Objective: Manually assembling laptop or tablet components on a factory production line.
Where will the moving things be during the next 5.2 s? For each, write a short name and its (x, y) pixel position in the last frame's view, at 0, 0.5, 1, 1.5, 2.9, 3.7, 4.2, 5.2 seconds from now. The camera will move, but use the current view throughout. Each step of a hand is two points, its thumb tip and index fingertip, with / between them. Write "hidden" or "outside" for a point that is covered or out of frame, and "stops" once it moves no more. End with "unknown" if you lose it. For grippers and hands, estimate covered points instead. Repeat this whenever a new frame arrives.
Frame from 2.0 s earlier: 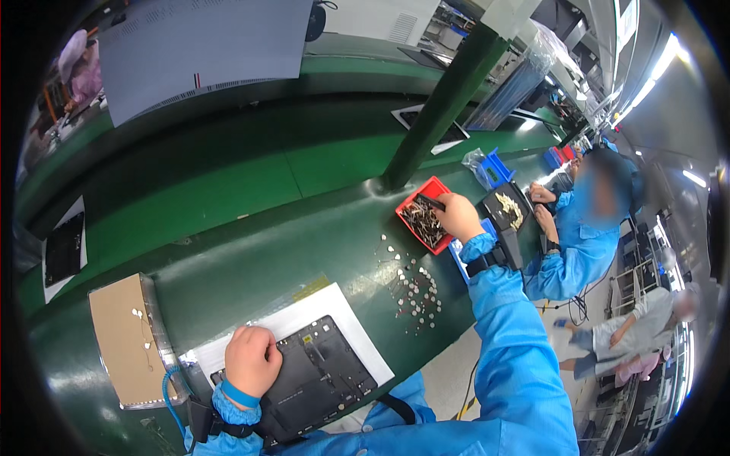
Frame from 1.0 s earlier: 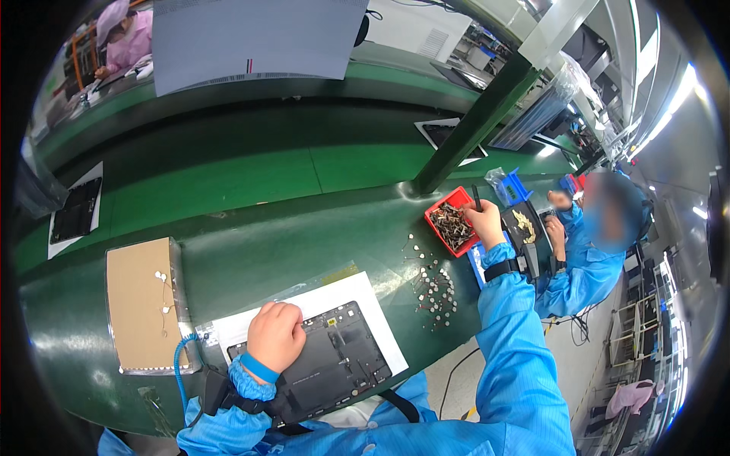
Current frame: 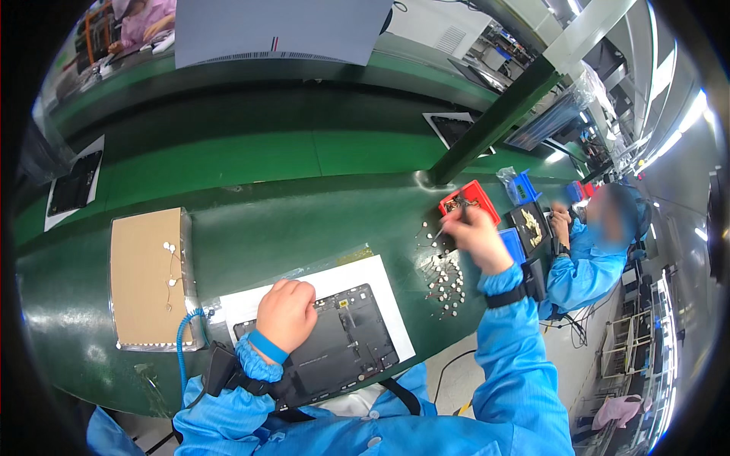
black tweezers: (463, 210) (369, 274) (363, 275) (379, 262) (460, 315) (383, 311) (384, 312) (426, 332)
black tablet housing with white paper sheet: (323, 348) (323, 348) (323, 348) (319, 344) (264, 133) (240, 137) stops
left hand: (307, 305)/(307, 302) (308, 306)/(308, 302) (307, 306)/(309, 302) (311, 303)/(316, 288) (263, 164)/(251, 150) (344, 352)/(353, 318) (346, 353)/(355, 317) (347, 299)/(354, 270)
right hand: (446, 227)/(444, 226) (369, 287)/(371, 281) (368, 287)/(373, 278) (382, 274)/(386, 264) (440, 317)/(448, 306) (360, 313)/(373, 308) (361, 311)/(374, 308) (401, 330)/(414, 325)

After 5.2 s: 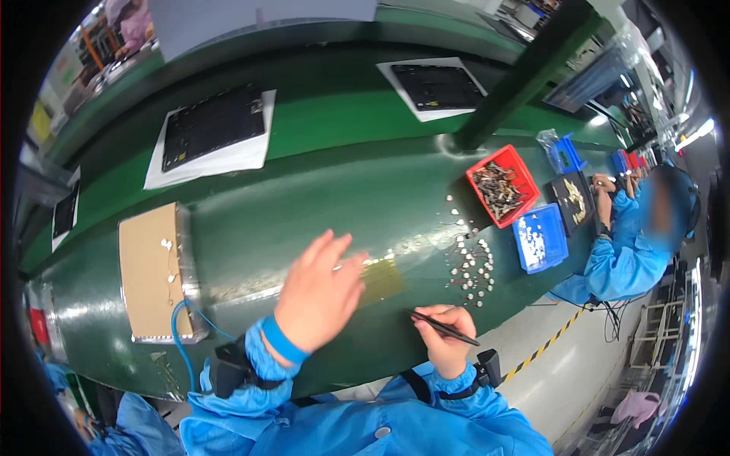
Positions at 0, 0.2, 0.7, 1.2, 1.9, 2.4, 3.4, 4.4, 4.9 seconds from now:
black tweezers: (446, 329) (445, 322) (433, 329) (429, 326) (429, 320) (447, 315) (396, 303) (391, 300) (391, 300)
black tablet housing with white paper sheet: (438, 87) (438, 87) (434, 87) (404, 91) (307, 54) (329, 348) (335, 344) (345, 343) (345, 343)
left hand: (356, 290)/(363, 258) (370, 161)/(372, 150) (396, 123)/(399, 120) (330, 103)/(333, 98) (196, 29)/(197, 25) (327, 257)/(334, 243) (322, 303)/(324, 297) (322, 307)/(326, 299) (327, 313)/(336, 303)
right hand: (418, 324)/(433, 320) (419, 318)/(435, 314) (406, 327)/(423, 321) (405, 323)/(419, 318) (408, 315)/(422, 313) (425, 310)/(439, 309) (365, 304)/(381, 299) stops

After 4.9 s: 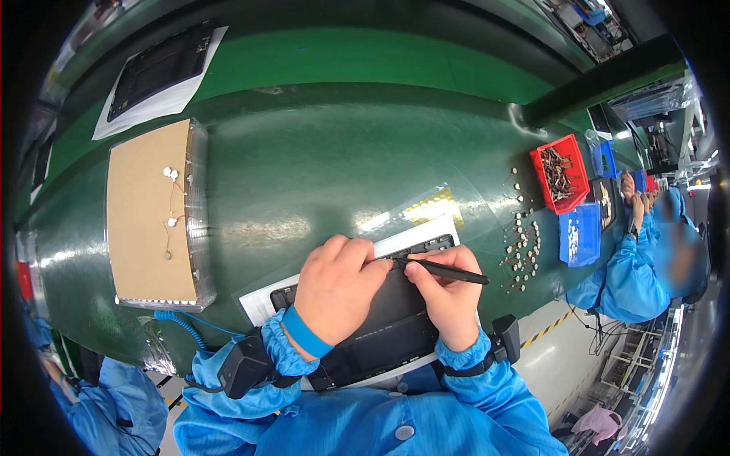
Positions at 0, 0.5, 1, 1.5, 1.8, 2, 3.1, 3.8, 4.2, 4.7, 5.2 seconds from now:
black tweezers: (447, 270) (442, 273) (574, 247) (539, 160) (550, 158) (550, 151) (466, 222) (452, 227) (451, 230) (535, 218) (560, 215)
left hand: (371, 277)/(384, 267) (363, 265)/(366, 258) (355, 265)/(361, 262) (355, 266)/(360, 263) (361, 263)/(365, 259) stops
right hand: (412, 266)/(429, 266) (407, 268)/(421, 265) (548, 229)/(547, 224) (539, 171)/(540, 163) (542, 170)/(546, 164) (542, 165)/(548, 161) (447, 234)/(449, 232) (440, 235)/(448, 227) (441, 235)/(450, 229) (522, 220)/(523, 217) (539, 208)/(541, 210)

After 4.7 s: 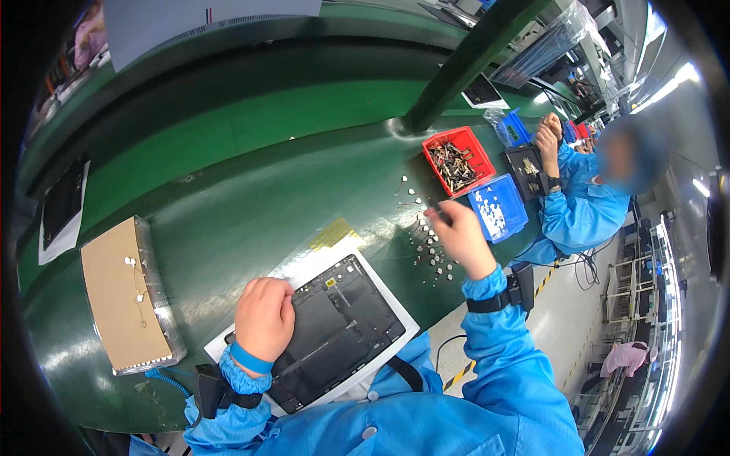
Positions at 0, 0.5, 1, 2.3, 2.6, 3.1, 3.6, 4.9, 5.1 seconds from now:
black tweezers: (440, 212) (469, 199) (405, 307) (389, 286) (403, 294) (470, 305) (408, 297) (383, 297) (384, 297)
black tablet housing with white paper sheet: (323, 332) (323, 332) (323, 332) (323, 332) (328, 336) (303, 276) (195, 107) (172, 120) (172, 120)
right hand: (427, 218)/(430, 215) (445, 201)/(449, 202) (389, 321)/(390, 316) (388, 292)/(394, 286) (387, 305)/(390, 301) (487, 308)/(466, 290) (385, 292)/(394, 282) (357, 302)/(369, 291) (357, 301)/(369, 291)

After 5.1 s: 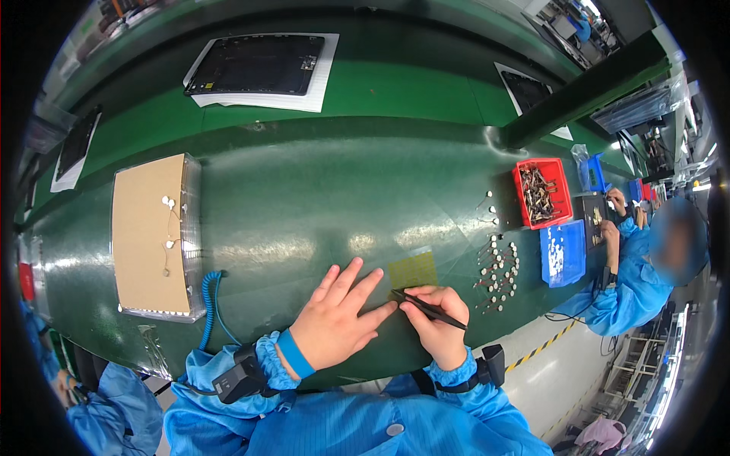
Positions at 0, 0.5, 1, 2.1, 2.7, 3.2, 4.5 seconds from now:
black tweezers: (431, 310) (429, 311) (467, 339) (473, 347) (467, 343) (471, 335) (486, 322)
black tablet housing with white paper sheet: (529, 95) (529, 95) (529, 95) (512, 92) (454, 70) (417, 17) (360, 326)
left hand: (370, 336)/(393, 308) (367, 337)/(392, 310) (371, 329)/(396, 302) (483, 109)/(479, 104) (395, 48)/(394, 45) outside (351, 289)/(357, 276)
right hand: (403, 306)/(418, 300) (401, 307)/(419, 303) (436, 335)/(458, 331) (446, 344)/(466, 337) (442, 339)/(463, 335) (445, 326)/(466, 325) (464, 316)/(480, 314)

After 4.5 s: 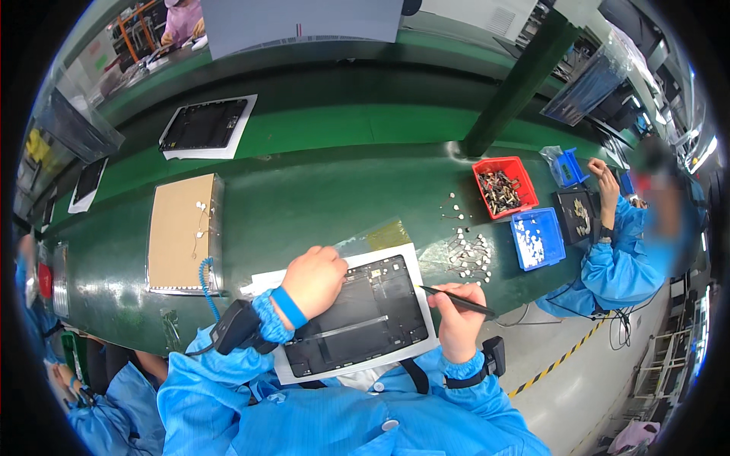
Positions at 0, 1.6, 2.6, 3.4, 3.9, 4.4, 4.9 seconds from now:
black tweezers: (459, 300) (403, 283) (400, 287) (498, 178) (529, 177) (444, 255) (393, 300)
right hand: (437, 295)/(452, 293) (377, 281)/(390, 283) (371, 284)/(383, 281) (495, 192)/(505, 189) (522, 179)/(522, 177) (426, 263)/(426, 259) (388, 304)/(389, 293)

